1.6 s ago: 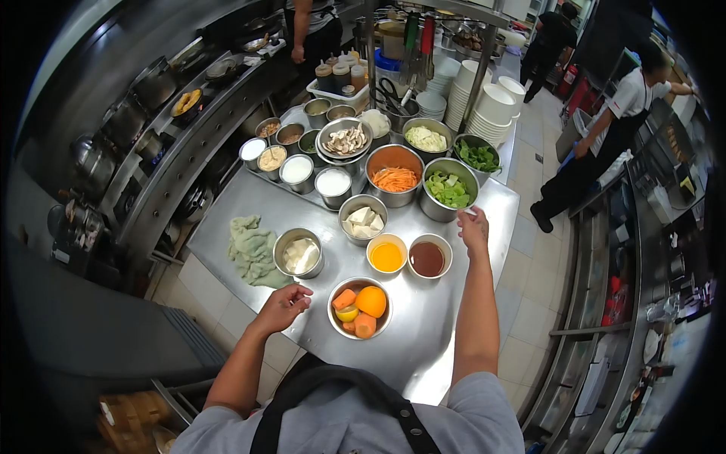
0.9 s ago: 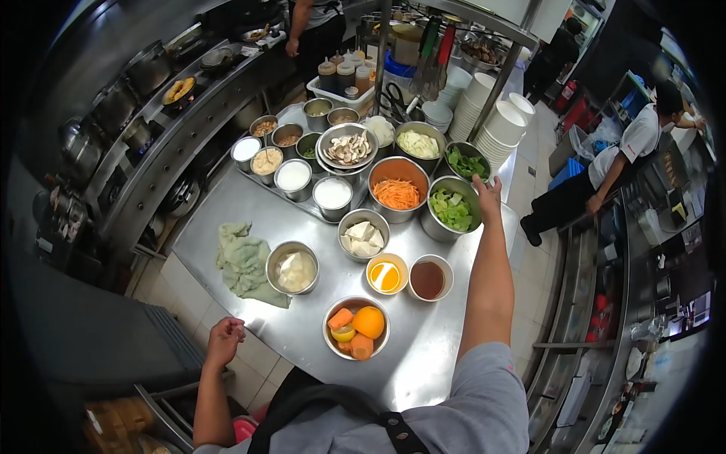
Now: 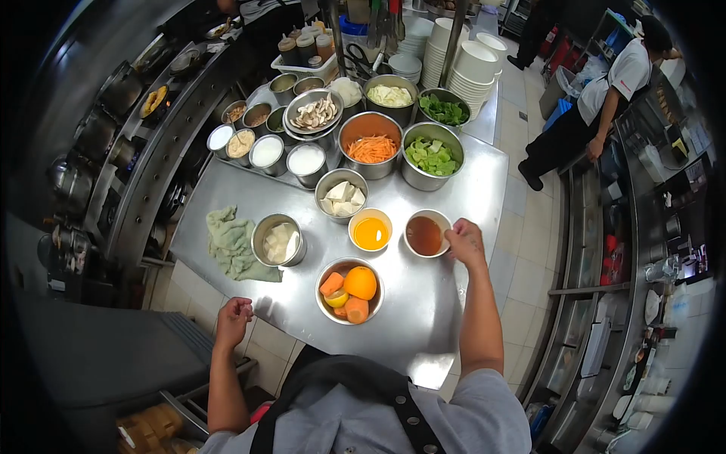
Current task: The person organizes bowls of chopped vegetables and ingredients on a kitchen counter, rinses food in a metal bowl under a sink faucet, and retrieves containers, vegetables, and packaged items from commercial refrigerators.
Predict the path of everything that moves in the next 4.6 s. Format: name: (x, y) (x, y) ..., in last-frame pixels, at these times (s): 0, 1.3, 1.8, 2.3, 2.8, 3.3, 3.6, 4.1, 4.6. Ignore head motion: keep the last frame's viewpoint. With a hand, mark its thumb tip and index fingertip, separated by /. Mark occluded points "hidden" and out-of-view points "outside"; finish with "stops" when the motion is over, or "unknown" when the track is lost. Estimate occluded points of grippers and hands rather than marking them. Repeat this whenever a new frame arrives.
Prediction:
white cup of brown sauce: (428, 234) (480, 176) stops
white cup of orange liquid: (370, 230) (428, 273) outside outside hidden hidden hidden hidden hidden
steel bowl with orange, lemon and carrots: (349, 292) (349, 292) (349, 292) (349, 292) (349, 292) (349, 292) (349, 292) (349, 293) (407, 316)
steel container of pale cubes in water: (278, 241) (278, 241) (278, 241) (278, 241) (278, 241) (278, 241) (278, 241) (277, 247) (369, 246)
left hand: (246, 307)/(249, 304) (262, 295)/(267, 292) (338, 370)/(342, 366) (420, 440)/(424, 436) (385, 393)/(389, 387) (234, 231)/(235, 227) (249, 240)/(248, 240) (258, 248)/(253, 256) (347, 245)/(343, 252)
right hand: (449, 232)/(454, 235) (439, 292)/(431, 296) outside outside outside (370, 271)/(381, 270) (344, 219)/(359, 220) (380, 289)/(381, 299) (424, 338)/(422, 331)

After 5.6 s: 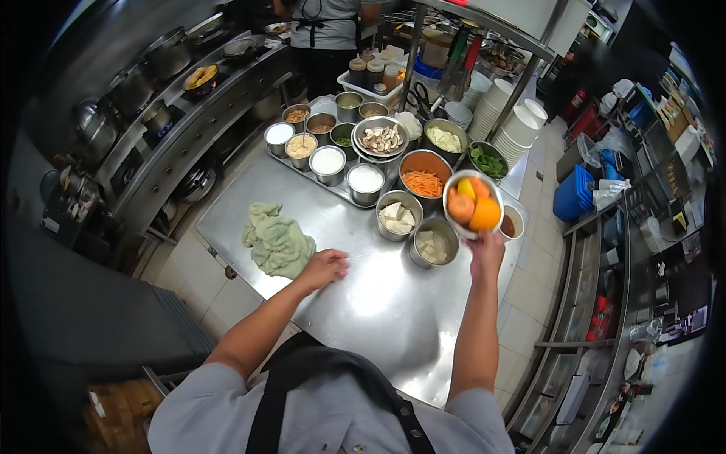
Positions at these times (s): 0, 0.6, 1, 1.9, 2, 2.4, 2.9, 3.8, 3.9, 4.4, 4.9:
steel bowl with orange, lemon and carrots: (473, 204) (446, 135) (447, 135) (447, 135) (447, 135) (447, 135) hidden hidden hidden hidden hidden
steel container of tofu slices: (398, 215) (398, 215) (398, 215) (398, 215) (384, 221) (357, 219) (216, 174) (114, 174) (110, 173) (86, 175) (55, 205)
left hand: (345, 264)/(345, 258) (227, 341)/(229, 340) (235, 317)/(235, 314) (155, 285)/(157, 285) (157, 283)/(159, 283) (151, 255)/(152, 254) (152, 234)/(153, 234) (88, 205)/(89, 204) (84, 209)/(85, 208) (70, 218)/(69, 217) (58, 221)/(59, 221)
right hand: (485, 225)/(482, 223) (454, 144)/(451, 145) (420, 197)/(424, 201) (394, 229)/(398, 235) (381, 234)/(384, 237) (358, 238)/(359, 241) (220, 188)/(224, 187) (116, 174)/(119, 176) (112, 173)/(114, 175) (88, 172)/(89, 174) (57, 202)/(57, 203)

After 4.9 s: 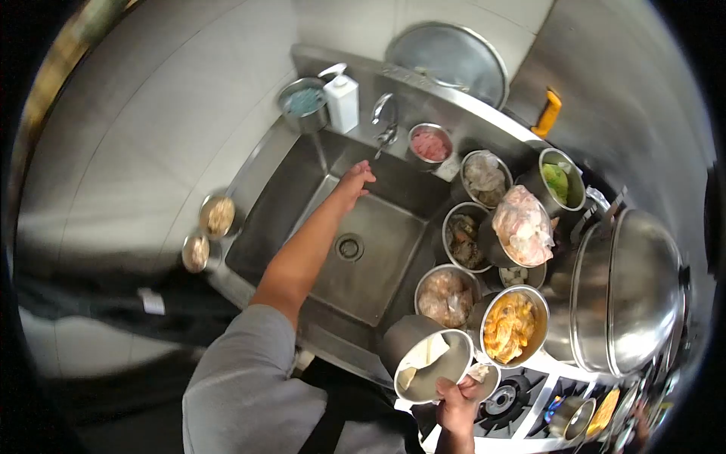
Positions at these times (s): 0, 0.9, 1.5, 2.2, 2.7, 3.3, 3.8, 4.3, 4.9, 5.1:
steel container of tofu slices: (429, 361) (355, 178) (354, 194) (356, 204) (353, 194) (361, 223) (389, 268) (383, 276) (325, 288) (319, 307)
chrome faucet handle: (389, 138) (389, 138) (389, 138) (389, 138) (389, 138) (389, 138) (393, 135) (407, 151) stops
left hand: (370, 174)/(370, 167) (347, 175)/(349, 170) (340, 195)/(343, 183) (364, 219)/(353, 187) (362, 218)/(348, 176) (343, 201)/(354, 217) (397, 140)/(384, 140) (330, 178)/(339, 179) (290, 256)/(308, 274) (294, 276)/(300, 289)
right hand: (441, 384)/(437, 379) (375, 181)/(383, 172) (353, 208)/(357, 193) (364, 215)/(352, 209) (357, 204)/(348, 194) (350, 254)/(351, 243) (364, 303)/(369, 283) (347, 306)/(355, 292) (334, 276)/(313, 271) (340, 287)/(309, 292)

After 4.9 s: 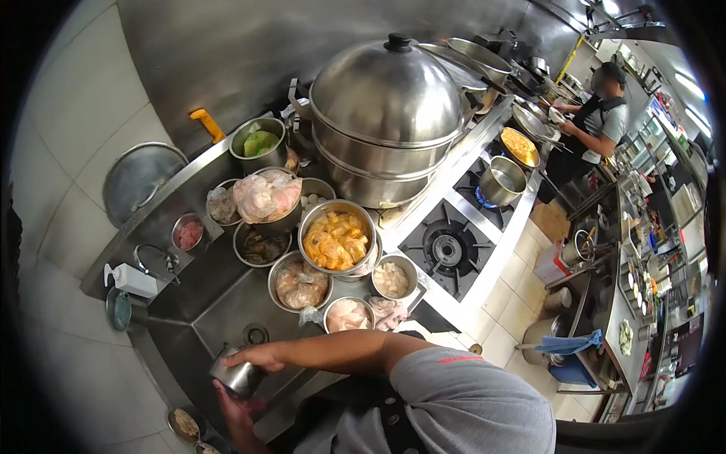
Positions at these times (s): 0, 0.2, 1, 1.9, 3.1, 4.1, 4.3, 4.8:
steel container of tofu slices: (237, 371) (248, 382) (353, 381) (577, 243) (628, 388) hidden hidden hidden
left hand: (210, 383)/(235, 379) (224, 388)/(244, 390) (333, 395)/(347, 361) (495, 294)/(491, 298) (624, 296)/(624, 296) (641, 351)/(641, 346) (643, 369)/(642, 366) (642, 396)/(642, 394)
right hand: (221, 360)/(224, 373) (234, 361)/(234, 384) (422, 325)/(413, 313) (583, 254)/(584, 259) (624, 391)/(623, 390) outside unknown

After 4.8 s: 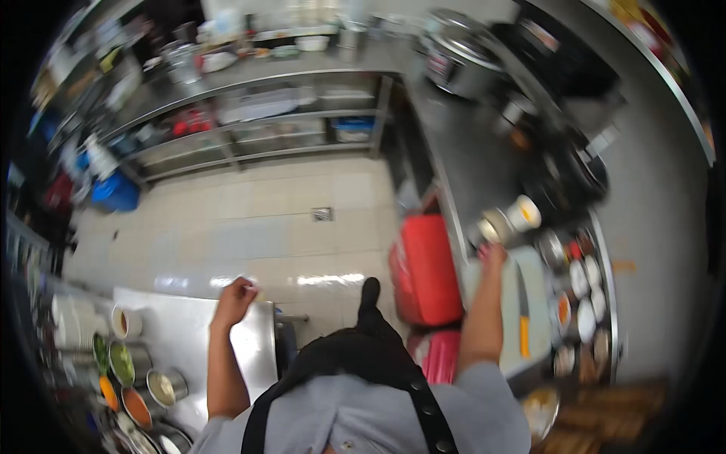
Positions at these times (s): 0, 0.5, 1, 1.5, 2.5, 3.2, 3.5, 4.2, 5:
left hand: (257, 290)/(251, 287) (266, 206)/(257, 211) (217, 231)/(215, 243) (147, 202)/(152, 206) (138, 263)/(144, 266) (96, 257)/(99, 258) (88, 257)/(91, 259) (59, 262)/(60, 262) (59, 256)/(60, 257)
right hand: (492, 240)/(491, 240) (352, 174)/(352, 176) (281, 158)/(290, 155) (211, 142)/(217, 145) (113, 184)/(116, 183) (105, 188)/(109, 184) (83, 203)/(85, 201) (78, 203)/(80, 203) (63, 204)/(64, 204)

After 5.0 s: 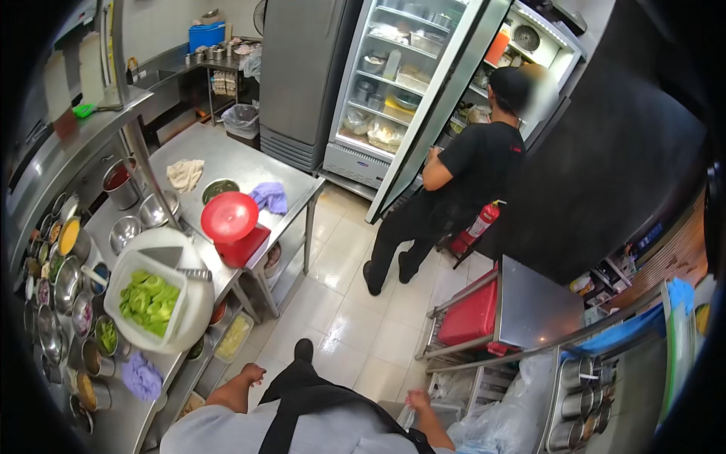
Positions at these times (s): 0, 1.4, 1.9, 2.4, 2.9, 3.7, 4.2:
left hand: (266, 371)/(263, 376) (336, 196)/(336, 196) (323, 176)/(323, 177) (324, 180)/(324, 179) (352, 267)/(348, 269) (427, 331)/(418, 327) (462, 331)/(454, 330)
right hand: (407, 391)/(406, 394) (388, 273)/(391, 274) (368, 237)/(372, 240) (379, 270)/(382, 272) (416, 307)/(419, 308) (451, 363)/(448, 365) (494, 332)/(494, 331)

